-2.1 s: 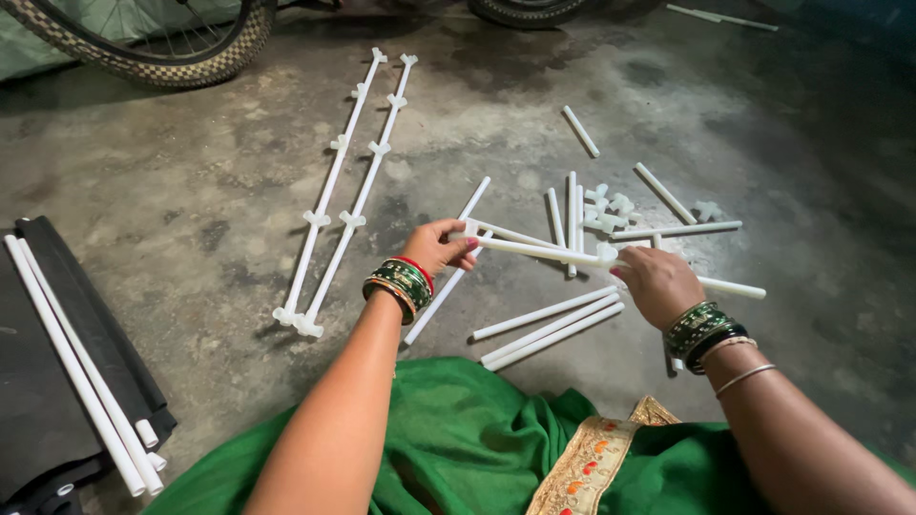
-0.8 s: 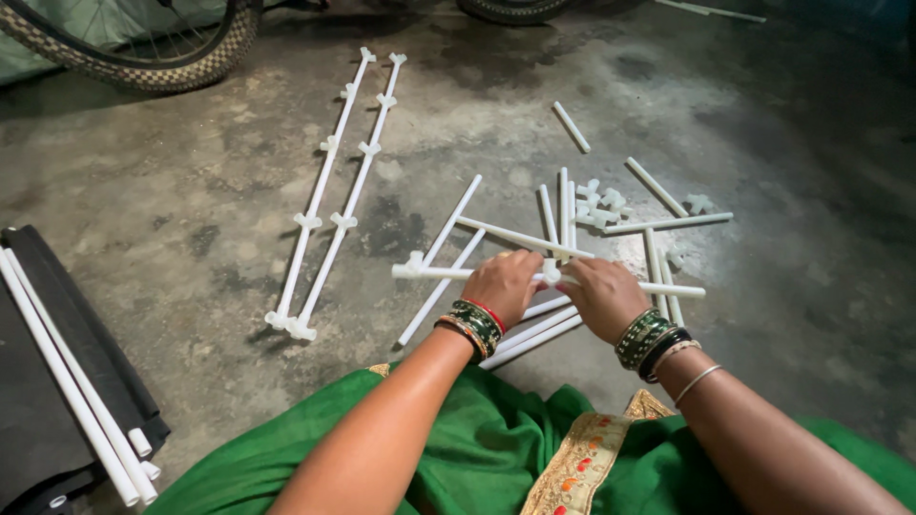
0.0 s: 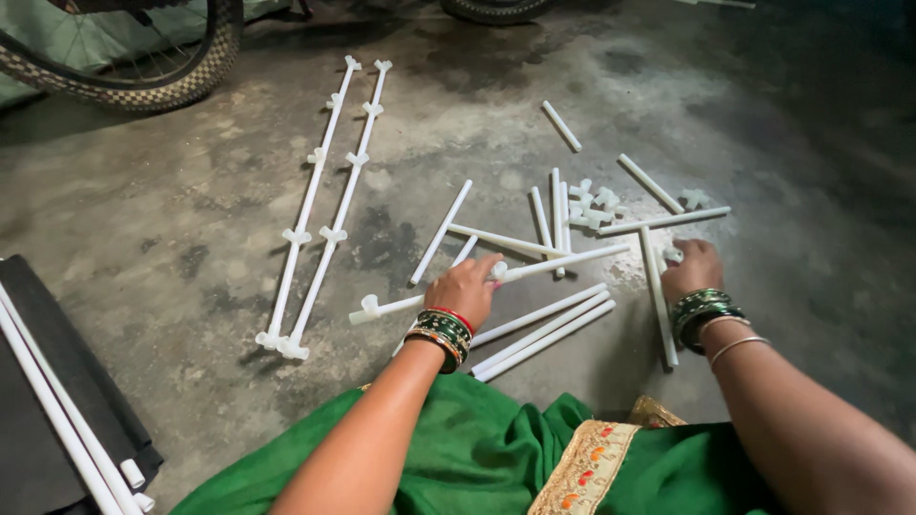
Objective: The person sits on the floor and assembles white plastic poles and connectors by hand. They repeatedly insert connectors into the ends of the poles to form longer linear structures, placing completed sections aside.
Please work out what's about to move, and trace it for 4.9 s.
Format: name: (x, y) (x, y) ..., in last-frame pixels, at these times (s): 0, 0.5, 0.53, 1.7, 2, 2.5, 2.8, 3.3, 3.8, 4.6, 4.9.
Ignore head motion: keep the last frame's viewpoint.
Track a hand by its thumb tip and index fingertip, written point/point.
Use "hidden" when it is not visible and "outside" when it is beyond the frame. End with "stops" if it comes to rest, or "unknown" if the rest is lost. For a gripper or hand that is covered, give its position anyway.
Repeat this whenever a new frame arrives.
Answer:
white pole assembly with connectors: (497, 275) (495, 272) (495, 272) (487, 261) (485, 267) (479, 269) (477, 274) (477, 271) (484, 263) (486, 248) (487, 267)
white plastic connector: (673, 256) (666, 253) (665, 254) (650, 254) (645, 251) (639, 249) (632, 256) (624, 288) (643, 259) (649, 278) (643, 270)
left hand: (492, 284)/(499, 258) (489, 283)/(494, 255) (489, 283)/(494, 255) (510, 262)/(495, 258) (507, 269)/(494, 265) (497, 272)/(487, 268) (495, 277)/(498, 265) (495, 277)/(498, 265) (499, 268)/(499, 256) (500, 259)/(514, 253) (504, 274)/(507, 263)
right hand: (678, 264)/(676, 244) (671, 270)/(668, 239) (667, 272)/(665, 245) (657, 242)/(647, 235) (646, 243)/(637, 233) (640, 256)/(626, 233) (627, 263)/(614, 243) (624, 256)/(609, 267) (660, 224)/(631, 242) (652, 254)/(638, 259) (661, 249)/(644, 263)

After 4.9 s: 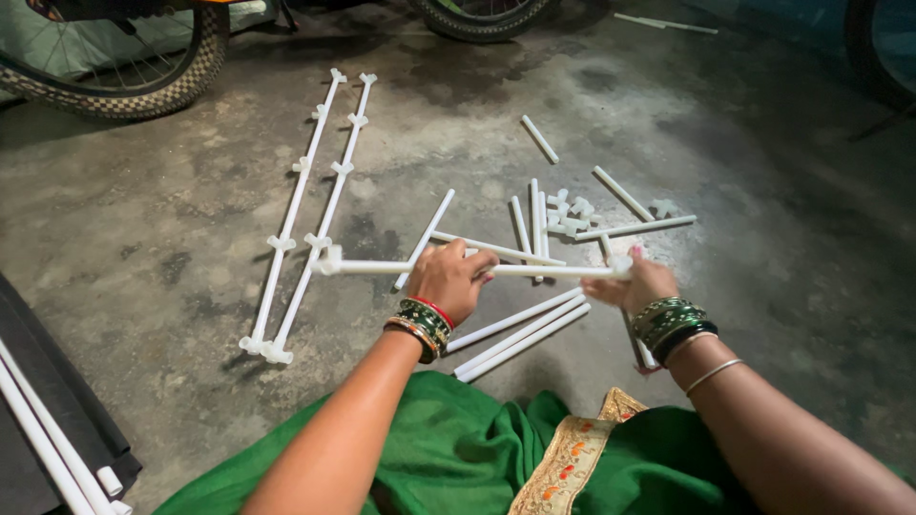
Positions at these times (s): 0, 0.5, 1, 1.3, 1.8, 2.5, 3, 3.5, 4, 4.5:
white pole assembly with connectors: (472, 269) (475, 284) (473, 288) (466, 287) (462, 300) (407, 286) (411, 278) (460, 285) (474, 269) (473, 276)
white plastic connector: (621, 269) (606, 247) (587, 247) (586, 243) (578, 252) (563, 269) (562, 271) (590, 264) (617, 255) (620, 252)
left hand: (490, 275)/(492, 264) (499, 281)/(494, 274) (514, 285)/(512, 276) (505, 280)/(509, 266) (515, 290)/(515, 276) (523, 284)/(514, 283) (527, 284)/(519, 278) (508, 290)/(510, 263) (488, 293)/(478, 247) (490, 287)/(468, 277)
right hand: (637, 253)/(622, 266) (604, 237)/(601, 237) (583, 244)/(579, 244) (589, 240)/(579, 236) (580, 249)/(569, 246) (569, 273)/(550, 271) (574, 263)/(558, 280) (587, 255)/(577, 263) (617, 249)/(608, 247) (617, 244)/(609, 243)

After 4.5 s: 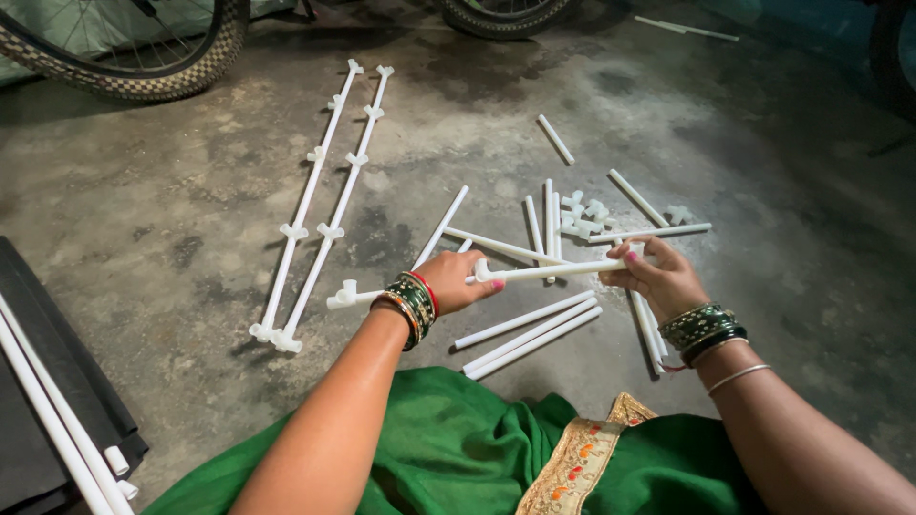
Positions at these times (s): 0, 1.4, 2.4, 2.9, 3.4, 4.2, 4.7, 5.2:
white pole assembly with connectors: (482, 275) (448, 267) (404, 284) (399, 288) (402, 285) (440, 285) (465, 273) (465, 263)
white plastic connector: (631, 257) (596, 266) (532, 237) (524, 231) (531, 243) (562, 248) (555, 251) (542, 239)
short white plastic pole: (550, 229) (550, 229) (550, 229) (544, 218) (566, 226) (652, 240) (634, 242) (628, 223)
short white plastic pole: (534, 227) (534, 227) (534, 227) (523, 231) (551, 243) stops
left hand: (500, 287)/(478, 276) (524, 290)/(537, 261) (476, 263)/(487, 247) (470, 262)/(481, 248) (475, 267)/(481, 259) (501, 272)/(508, 258) (505, 264)/(501, 258) (493, 257)/(488, 253)
right hand: (629, 249)/(621, 247) (593, 263)/(585, 261) (554, 271)/(547, 253) (533, 265)/(549, 266) (566, 251)/(569, 262) (601, 243)/(594, 244) (596, 252)/(590, 253) (584, 229)/(569, 255)

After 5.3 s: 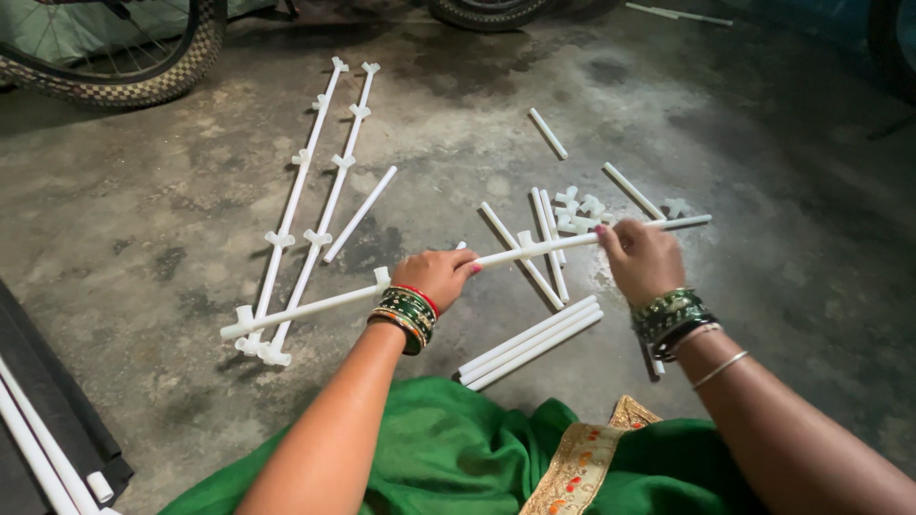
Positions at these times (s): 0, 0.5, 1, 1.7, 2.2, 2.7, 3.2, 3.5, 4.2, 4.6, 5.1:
white pole assembly with connectors: (458, 267) (456, 276) (427, 284) (426, 285) (440, 290) (429, 283) (391, 283) (393, 285) (397, 285) (395, 285) (418, 281)
white plastic connector: (528, 246) (526, 262) (501, 275) (510, 282) (505, 272) (487, 259) (454, 247) (455, 248) (459, 250) (460, 251) (491, 253)
white plastic connector: (577, 225) (577, 225) (577, 225) (577, 225) (577, 225) (577, 225) (577, 225) (563, 216) (563, 252) (591, 230) (652, 239)
short white plastic pole: (608, 233) (618, 260) (598, 279) (581, 292) (593, 263) (573, 240) (521, 218) (519, 214) (522, 219) (529, 227) (571, 238)
left hand: (480, 264)/(474, 260) (481, 279)/(468, 275) (506, 284)/(483, 283) (519, 294)/(488, 288) (516, 286)/(496, 280) (496, 271)/(477, 271) (461, 257)/(441, 263) (460, 257)/(443, 262) (468, 258)/(447, 265) (472, 261)/(454, 262) (499, 263)/(480, 262)
right hand: (604, 237)/(614, 252) (585, 269)/(579, 257) (566, 288)/(556, 274) (569, 295)/(561, 296) (567, 278)/(571, 263) (649, 227)/(645, 228) (589, 255)/(578, 225) (579, 237)/(564, 215) (573, 259)/(571, 250) (605, 223)/(593, 223) (654, 236)/(644, 225)

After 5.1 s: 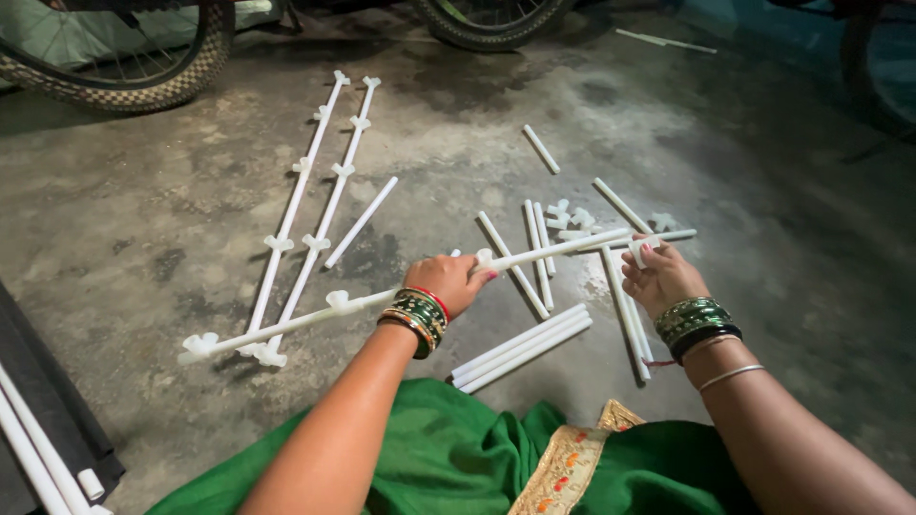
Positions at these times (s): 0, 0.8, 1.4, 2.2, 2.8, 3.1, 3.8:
white pole assembly with connectors: (415, 288) (408, 287) (409, 294) (397, 287) (401, 275) (409, 286) (404, 285)
white plastic connector: (487, 262) (473, 261) (478, 269) (470, 270) (497, 266) (486, 269) (477, 266)
white plastic connector: (643, 249) (617, 244) (626, 237) (609, 257) (623, 277) (619, 256) (618, 248)
short white plastic pole: (565, 248) (548, 244) (552, 257) (543, 267) (564, 274) (552, 265) (545, 262)
left hand: (494, 271)/(476, 270) (482, 270)/(465, 271) (486, 278)/(469, 278) (478, 282)/(453, 282) (501, 280)/(472, 274) (497, 281)/(472, 272) (493, 277)/(463, 264)
right hand: (643, 247)/(634, 237) (617, 241)/(611, 237) (630, 237)/(615, 230) (613, 252)/(603, 257) (621, 263)/(621, 278) (625, 244)/(613, 252) (628, 246)/(610, 245)

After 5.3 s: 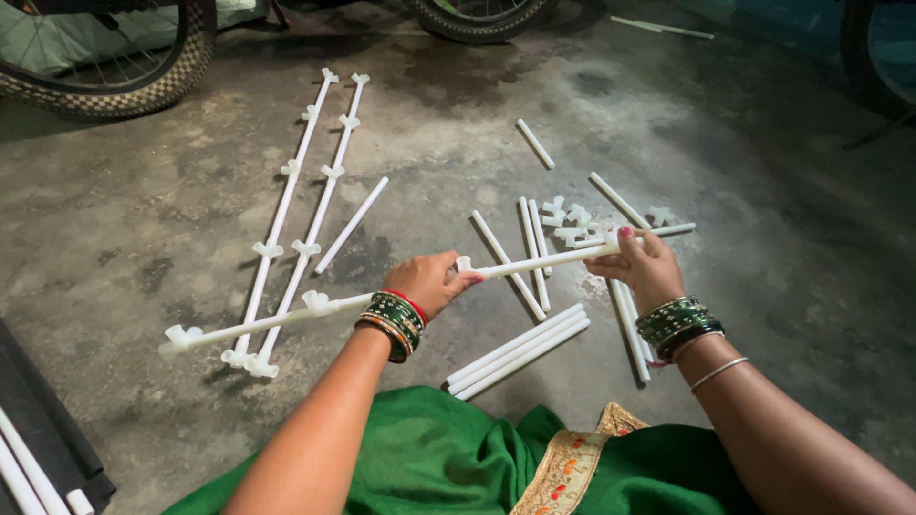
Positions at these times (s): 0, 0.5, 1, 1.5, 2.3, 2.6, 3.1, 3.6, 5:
white pole assembly with connectors: (395, 290) (393, 289) (399, 291) (391, 310) (360, 316) (362, 317) (357, 319) (365, 320) (428, 296)
white plastic connector: (615, 242) (613, 248) (614, 248) (589, 263) (544, 242) (538, 234) (535, 226) (551, 231) (567, 245)
short white plastic pole: (540, 262) (538, 264) (536, 268) (527, 282) (493, 263) (491, 259) (486, 254) (499, 257) (511, 268)
short white plastic pole: (540, 235) (540, 235) (540, 235) (540, 235) (540, 235) (540, 235) (579, 246) (652, 249) (650, 241)
left hand: (482, 277)/(452, 274) (484, 276)/(457, 264) (478, 287)/(464, 257) (497, 297)/(503, 279) (463, 280)/(466, 271) (461, 280)/(463, 266) (456, 276)/(458, 264) (467, 279)/(472, 261) (473, 287)/(485, 270)
right hand: (625, 227)/(610, 232) (626, 235)/(608, 241) (627, 234)/(598, 241) (603, 250)/(577, 251) (582, 269)/(575, 255) (555, 281)/(548, 265) (603, 246)/(618, 241) (723, 230)/(713, 232) (662, 228)/(651, 231)

